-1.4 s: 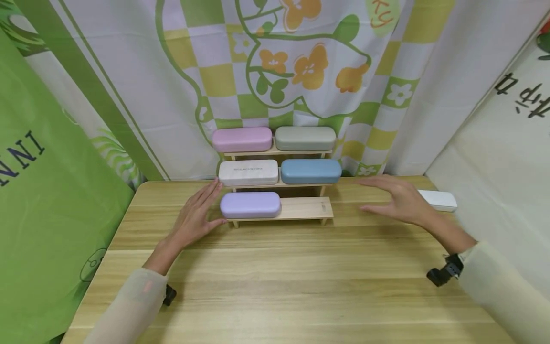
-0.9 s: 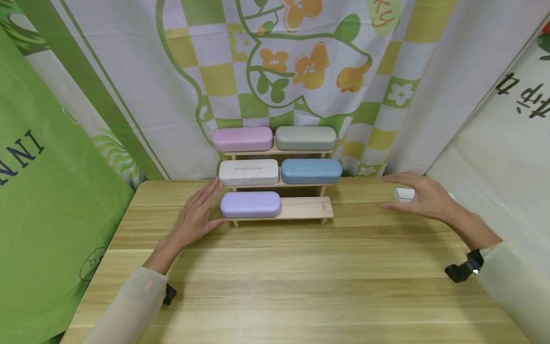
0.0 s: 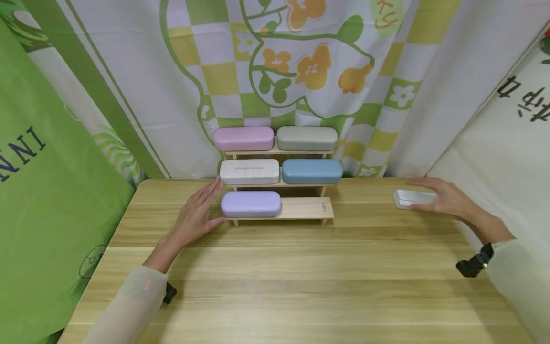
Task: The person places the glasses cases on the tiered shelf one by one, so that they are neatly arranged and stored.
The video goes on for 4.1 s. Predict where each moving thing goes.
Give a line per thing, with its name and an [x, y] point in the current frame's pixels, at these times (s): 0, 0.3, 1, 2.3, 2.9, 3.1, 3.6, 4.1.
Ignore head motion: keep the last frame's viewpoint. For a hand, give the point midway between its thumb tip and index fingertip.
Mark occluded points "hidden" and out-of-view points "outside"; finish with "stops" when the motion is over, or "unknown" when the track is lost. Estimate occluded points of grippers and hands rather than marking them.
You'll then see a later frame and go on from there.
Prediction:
white flap glasses case: [424, 201] [424, 201] [423, 201] [421, 208] [416, 213] [414, 214] [401, 210] [391, 206]
right hand: [410, 195] [415, 197] [420, 199] [422, 207] [418, 213] [415, 214] [404, 209] [394, 206]

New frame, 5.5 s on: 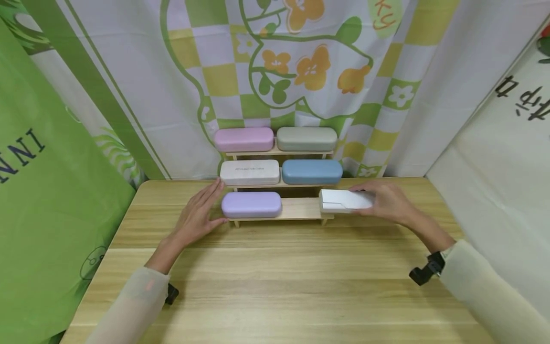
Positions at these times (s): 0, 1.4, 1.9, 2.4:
white flap glasses case: [349, 202] [317, 204] [313, 204] [310, 203]
right hand: [355, 202] [322, 206] [316, 206] [313, 206]

